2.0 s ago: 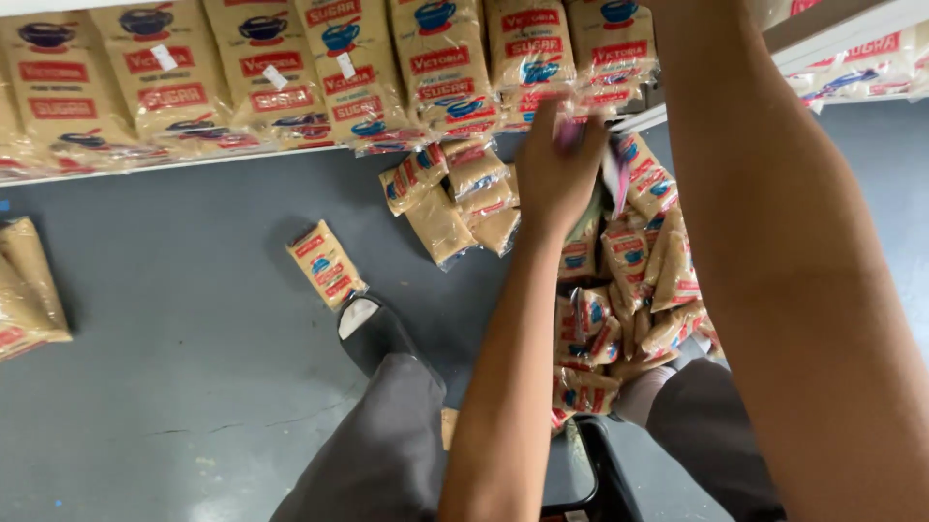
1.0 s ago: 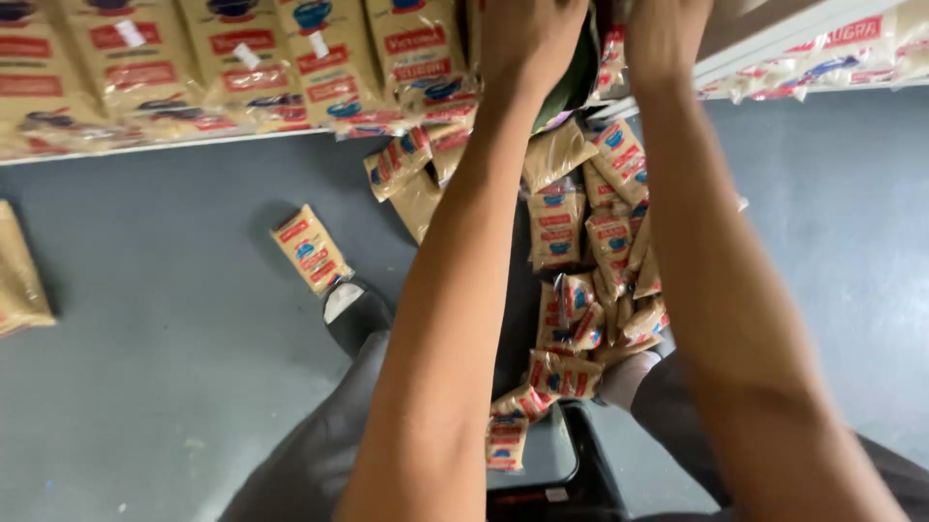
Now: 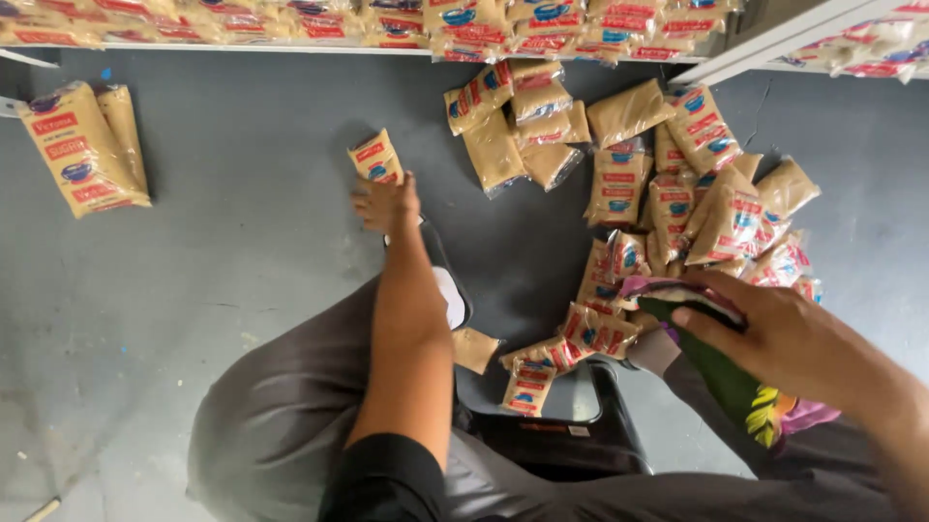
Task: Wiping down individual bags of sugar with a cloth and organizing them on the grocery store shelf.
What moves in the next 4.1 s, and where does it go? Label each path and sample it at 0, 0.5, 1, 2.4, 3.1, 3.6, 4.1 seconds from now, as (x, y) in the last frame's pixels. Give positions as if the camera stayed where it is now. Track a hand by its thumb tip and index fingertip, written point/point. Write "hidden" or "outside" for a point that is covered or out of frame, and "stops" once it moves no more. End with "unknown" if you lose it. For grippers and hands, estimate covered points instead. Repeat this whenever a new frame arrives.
green and pink floral cloth: (726, 362) (709, 346) (666, 197) (555, 306) (721, 208) (613, 320) (587, 323)
brown sugar bag: (377, 164) (396, 160) (720, 411) hidden hidden outside outside
left hand: (413, 176)/(360, 177) (412, 177)/(382, 179) (581, 199)/(592, 168) (541, 245)/(580, 217) (603, 302)/(583, 210) (548, 264)/(616, 247) (542, 246)/(617, 244)
right hand: (674, 321)/(679, 279) (665, 311)/(681, 266) (688, 265)/(714, 194) (590, 385)/(609, 320) (778, 200)/(731, 181) (651, 323)/(655, 247) (606, 367)/(602, 306)

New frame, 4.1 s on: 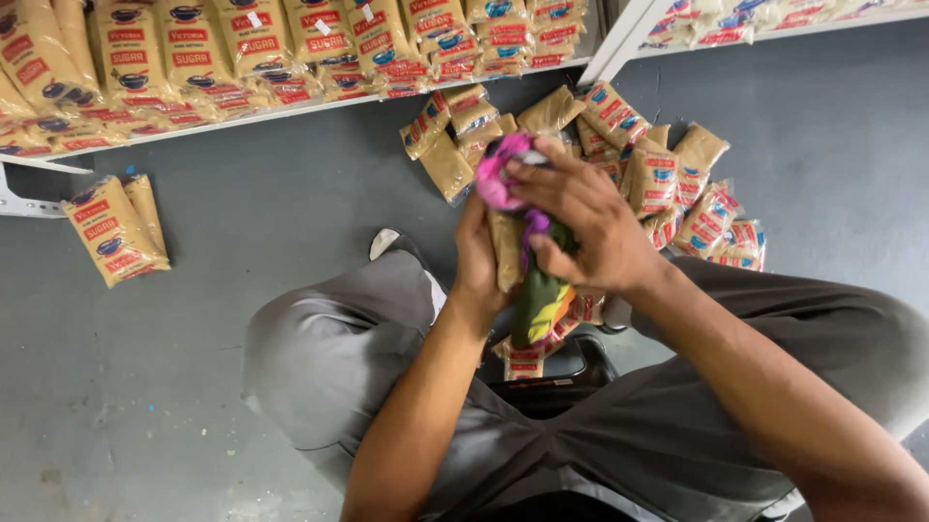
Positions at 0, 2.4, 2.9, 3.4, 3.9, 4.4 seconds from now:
green and pink floral cloth: (531, 239) (510, 262) (510, 262) (510, 262) (510, 262) (517, 248)

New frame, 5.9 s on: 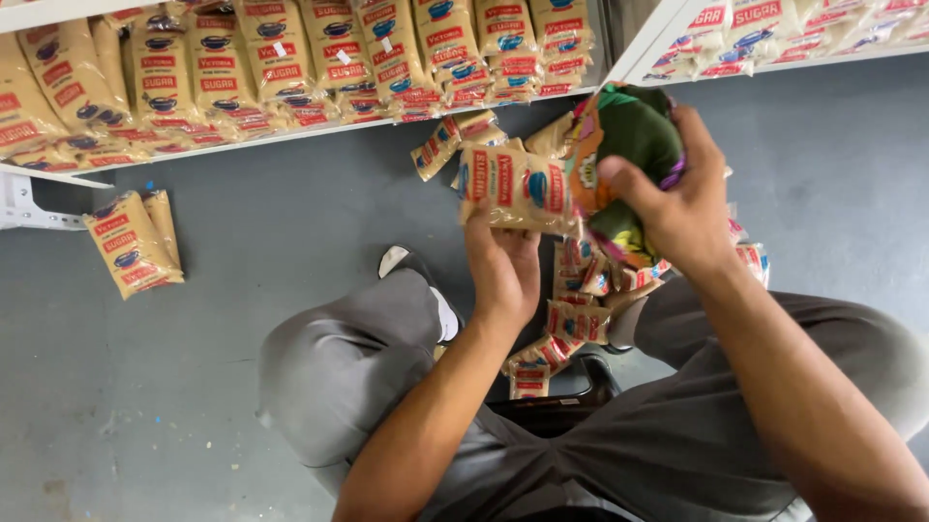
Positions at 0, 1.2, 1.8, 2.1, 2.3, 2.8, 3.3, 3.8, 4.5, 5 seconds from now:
green and pink floral cloth: (627, 162) (602, 147) (554, 211) (613, 140) (611, 155) (558, 223) (536, 260) (534, 240) (554, 251) (502, 251)
brown sugar bag: (520, 190) (524, 219) (493, 220) (504, 182) (546, 176) (492, 193) (474, 207) (484, 188) (458, 133) (501, 71)
left hand: (479, 204)/(493, 176) (456, 225)/(495, 166) (440, 217)/(471, 176) (447, 218)/(465, 183) (492, 198)/(496, 159) (475, 184)/(524, 171) (442, 196)/(481, 193) (452, 188)/(490, 173) (460, 129)/(466, 126) (483, 72)/(473, 74)
right hand: (612, 159)/(636, 124) (603, 146)/(640, 97) (550, 222)/(543, 176) (607, 143)/(631, 110) (610, 145)/(616, 111) (564, 230)/(546, 197) (543, 252)/(521, 224) (557, 244)/(529, 205) (536, 204)/(540, 203) (515, 76)/(513, 81)

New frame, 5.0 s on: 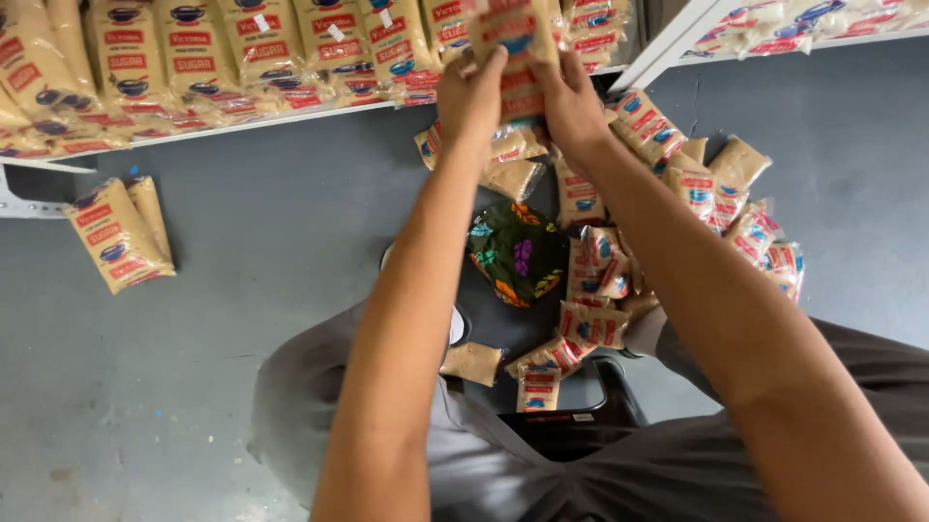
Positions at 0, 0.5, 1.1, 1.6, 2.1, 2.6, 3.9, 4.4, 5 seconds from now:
green and pink floral cloth: (517, 252) (517, 252) (517, 252) (517, 252) (524, 250) (548, 195) (640, 155) (781, 170) (897, 83)
brown sugar bag: (515, 51) (475, 46) (477, 52) hidden hidden hidden hidden hidden outside
brown sugar bag: (579, 193) (579, 193) (579, 193) (579, 193) (579, 193) (579, 193) (521, 170) (617, 136) (635, 192)
left hand: (494, 53)/(482, 53) outside (490, 71)/(488, 36) (487, 286)/(475, 278) (504, 254)/(472, 245) (490, 213)/(510, 219) (508, 175)/(504, 164) (524, 58)/(543, 35) (578, 149)/(611, 134)
right hand: (532, 60)/(529, 65) outside (506, 213)/(504, 204) (529, 306)/(533, 284) (527, 283)/(539, 262) (551, 221)/(552, 207) (609, 120)/(620, 81) (757, 53)/(691, 51) (768, 106)/(792, 46)

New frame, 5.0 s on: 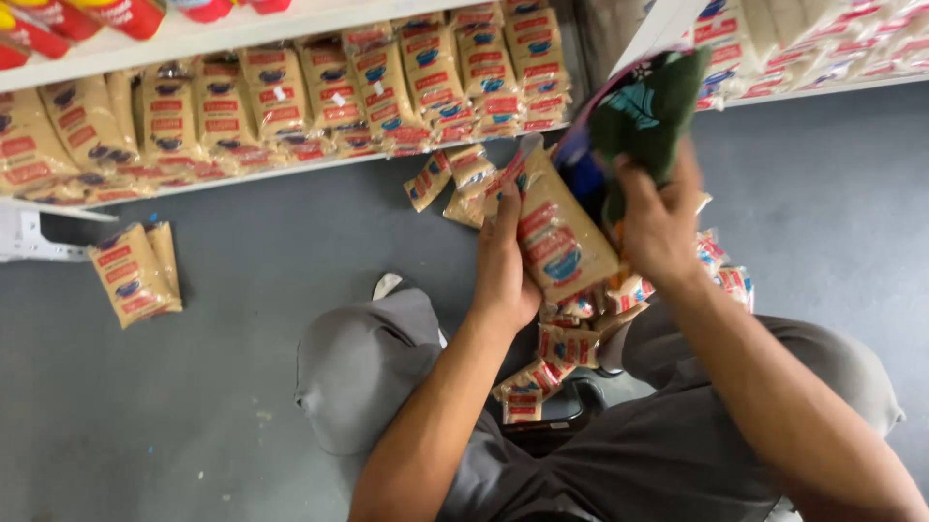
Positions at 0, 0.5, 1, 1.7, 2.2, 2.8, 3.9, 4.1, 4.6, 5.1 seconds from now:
green and pink floral cloth: (631, 130) (459, 227) (468, 294) (524, 195) (477, 220) (510, 261) (514, 252) (528, 202) (530, 304) (541, 293)
brown sugar bag: (555, 225) (488, 254) (461, 230) (493, 233) (479, 239) (419, 210) (433, 233) (500, 250) (481, 237) (458, 208)
left hand: (503, 192)/(532, 183) (425, 212)/(482, 188) (413, 216)/(451, 198) (458, 200)/(458, 178) (447, 215)/(491, 181) (384, 199)/(422, 187) (379, 208)/(420, 194) (456, 203)/(466, 194) (471, 213)/(463, 201) (451, 194)/(441, 187)
right hand: (627, 156)/(634, 117) (503, 253)/(483, 201) (504, 333)/(494, 306) (552, 203)/(514, 185) (524, 237)/(498, 180) (562, 280)/(562, 248) (556, 236)/(547, 198) (555, 222)/(511, 219) (504, 260)/(507, 242) (507, 263)/(512, 235)

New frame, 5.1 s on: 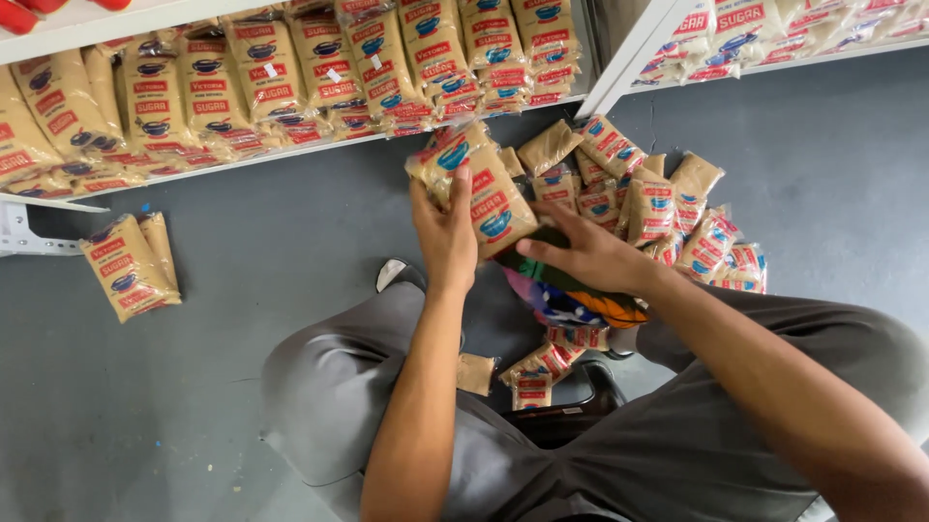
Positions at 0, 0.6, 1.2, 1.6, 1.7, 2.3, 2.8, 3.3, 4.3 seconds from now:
green and pink floral cloth: (566, 283) (563, 186) (527, 136) (542, 163) (576, 204) hidden hidden (586, 236) (503, 294)
brown sugar bag: (473, 188) (536, 84) (503, 47) (505, 74) hidden hidden hidden (494, 28) (494, 28)
brown sugar bag: (556, 188) (556, 188) (556, 188) (556, 188) (556, 188) (556, 188) (542, 174) (505, 197) (513, 189)
left hand: (464, 171)/(451, 163) (529, 89)/(521, 84) (500, 58)/(475, 37) (489, 80)/(470, 63) (490, 111)/(479, 91) (515, 236)/(511, 231) (515, 261)/(512, 258) (478, 184)/(529, 190) (437, 191)/(526, 174)
right hand: (524, 246)/(528, 215) (559, 108)/(558, 123) (517, 68)/(509, 76) (537, 116)/(532, 128) (562, 169)/(567, 171) (541, 222)/(578, 193) (536, 232)/(576, 204) (546, 214)/(548, 186) (552, 297)/(516, 285)

